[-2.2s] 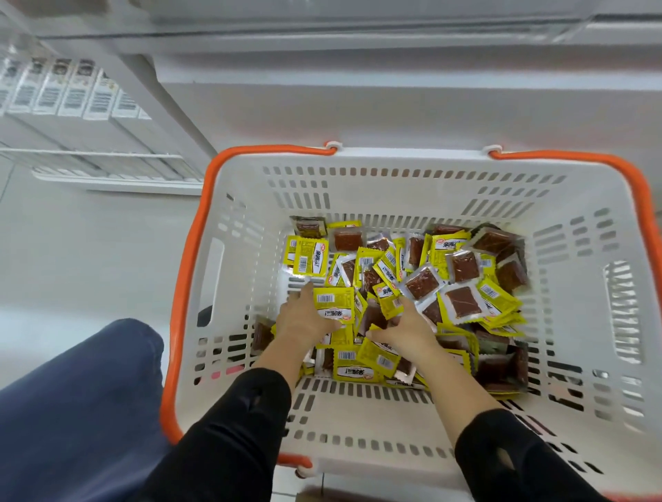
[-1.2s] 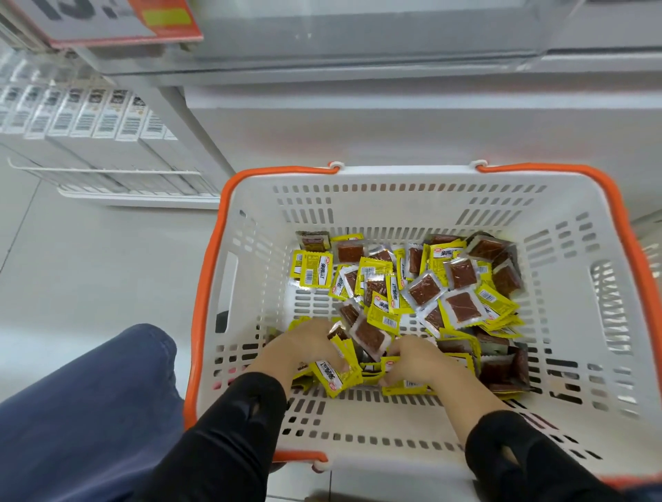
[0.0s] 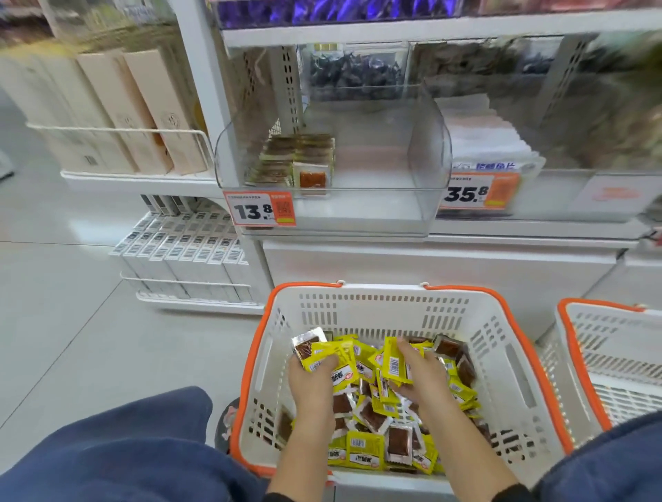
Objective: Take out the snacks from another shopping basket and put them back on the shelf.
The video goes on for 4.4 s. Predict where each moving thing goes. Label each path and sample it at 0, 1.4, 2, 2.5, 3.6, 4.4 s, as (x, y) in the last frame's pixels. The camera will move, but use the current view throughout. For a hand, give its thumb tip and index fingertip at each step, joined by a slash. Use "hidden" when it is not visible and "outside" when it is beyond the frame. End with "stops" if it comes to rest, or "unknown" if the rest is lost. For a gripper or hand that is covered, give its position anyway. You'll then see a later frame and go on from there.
stack of yellow and brown snack packets: (357, 357) (372, 348) (359, 347) (366, 354) (366, 344) (379, 387)
left hand: (337, 359)/(321, 346) (385, 343)/(375, 331) (319, 320)/(334, 321) (348, 335)/(356, 334) (359, 318)/(354, 321) (358, 344)/(360, 348)
right hand: (397, 336)/(412, 344) (382, 332)/(367, 334) (373, 347)/(392, 334) (383, 336)/(379, 334) (364, 334)/(357, 335) (369, 376)/(377, 362)

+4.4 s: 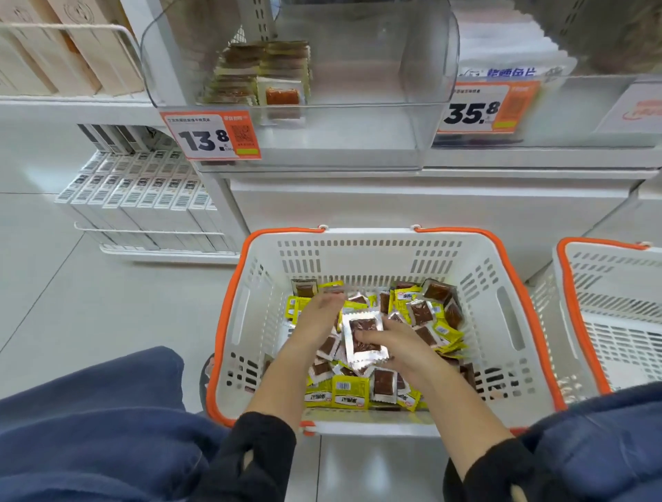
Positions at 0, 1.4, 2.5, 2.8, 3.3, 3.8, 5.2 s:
stack of yellow and brown snack packets: (364, 337) (365, 319) (352, 318) (348, 321) (350, 322) (340, 316) (311, 182)
left hand: (342, 294)/(344, 297) (348, 298)/(341, 299) (357, 298)/(364, 293) (344, 305)/(363, 303) (344, 316)/(365, 303) (326, 309)/(339, 296) (277, 135)/(307, 142)
right hand: (354, 327)/(362, 311) (375, 312)/(372, 291) (364, 286)/(362, 271) (360, 305)/(364, 277) (373, 292)/(361, 280) (371, 304)/(361, 285) (281, 180)/(294, 152)

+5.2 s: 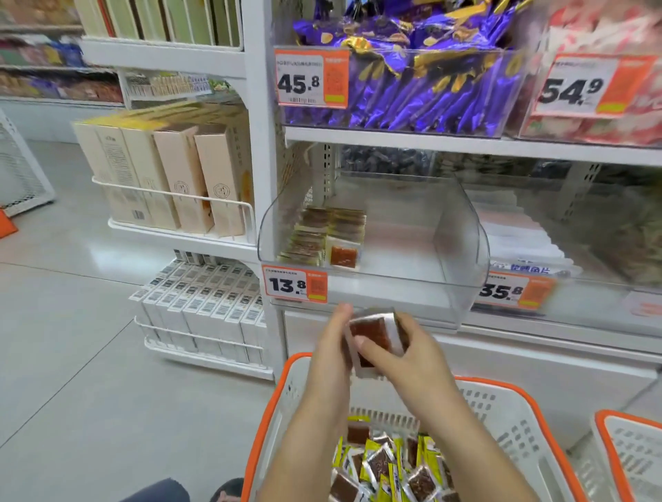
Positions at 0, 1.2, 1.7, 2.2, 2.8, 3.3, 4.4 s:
stack of yellow and brown snack packets: (373, 340) (338, 264) (341, 266) (336, 270) stops
stack of yellow and brown snack packets: hidden hidden hidden hidden hidden (361, 497) (372, 434)
left hand: (355, 304)/(373, 307) (280, 250)/(265, 235) (282, 249)/(266, 236) (294, 307)/(274, 277) (339, 489)/(321, 468) (362, 495)/(350, 487) (344, 427)/(349, 414)
right hand: (354, 339)/(366, 318) (344, 269)/(349, 263) (344, 266)/(352, 257) (414, 250)/(402, 243) outside/(431, 496) outside/(411, 461) (411, 447)/(419, 438)

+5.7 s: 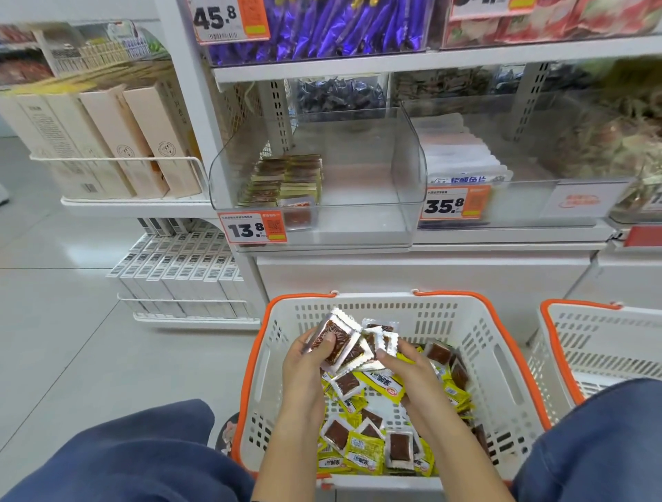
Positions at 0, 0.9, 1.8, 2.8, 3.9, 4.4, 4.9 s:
stack of yellow and brown snack packets: (351, 344) (367, 350) (364, 342) (364, 357) (310, 167) (296, 206) (302, 219)
left hand: (334, 336)/(330, 330) (358, 350)/(357, 335) (356, 338)/(358, 332) (340, 345)/(355, 343) (220, 182)/(182, 175) (225, 200)/(216, 186) (226, 198)/(220, 186)
right hand: (374, 346)/(388, 329) (385, 343)/(394, 326) (396, 339)/(394, 336) (370, 357)/(371, 330) (300, 184)/(305, 154) (290, 233)/(312, 212) (306, 228)/(315, 218)

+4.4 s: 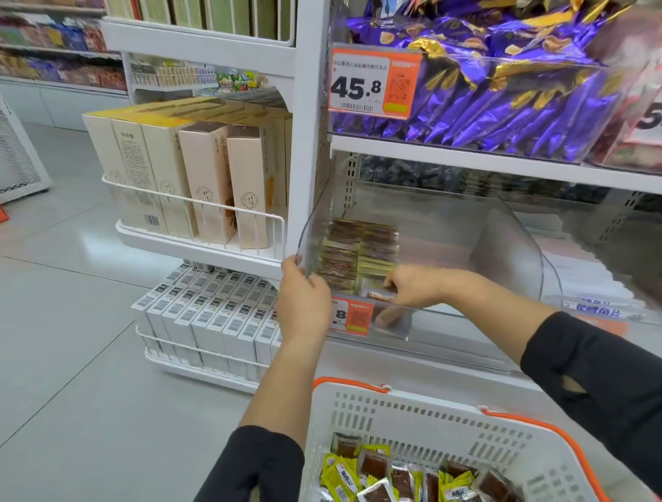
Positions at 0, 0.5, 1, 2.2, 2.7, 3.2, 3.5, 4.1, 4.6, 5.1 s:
stack of yellow and brown snack packets: (379, 291) (382, 308) (379, 322) stops
small bunch of brown snack packets: hidden hidden hidden outside outside outside outside (446, 501) (480, 355) (445, 279)
brown snack packet with silver edges: hidden hidden hidden hidden outside outside (397, 488) (403, 470) (420, 329) (371, 291)
left hand: (307, 273)/(296, 252) (309, 272)/(302, 254) (311, 272)/(297, 256) outside outside outside outside/(394, 490) (405, 477)/(398, 469) (443, 314)/(458, 314) (376, 311)/(372, 299)
right hand: (371, 324)/(397, 303) (388, 321)/(402, 312) (385, 297)/(408, 315) outside outside outside outside/(453, 498) (453, 496)/(449, 483) (486, 365)/(477, 352) (443, 278)/(436, 258)

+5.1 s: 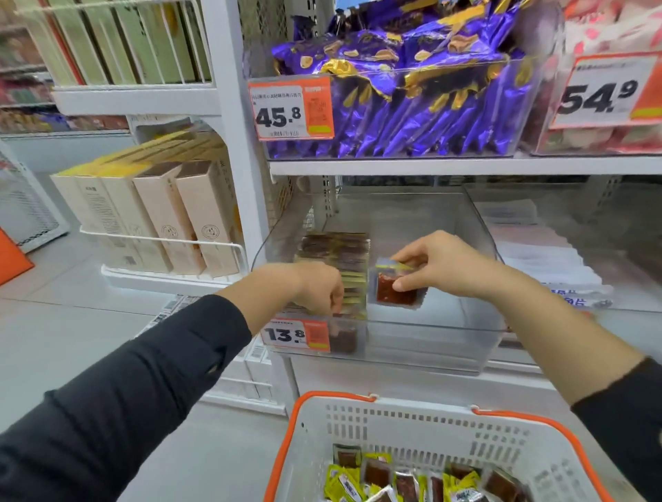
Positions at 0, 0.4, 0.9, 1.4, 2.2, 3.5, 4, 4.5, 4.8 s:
small bunch of brown snack packets: (398, 287) (372, 322) (360, 339) (342, 337) stops
left hand: (338, 325)/(336, 313) (340, 317)/(334, 302) (306, 264)/(303, 245) (259, 286)/(254, 264) (271, 344)/(252, 318) outside outside outside outside
right hand: (391, 288)/(384, 268) (368, 323)/(362, 307) (377, 334)/(381, 336) (359, 277)/(376, 300) (409, 348)/(391, 354) outside/(427, 498) outside outside outside

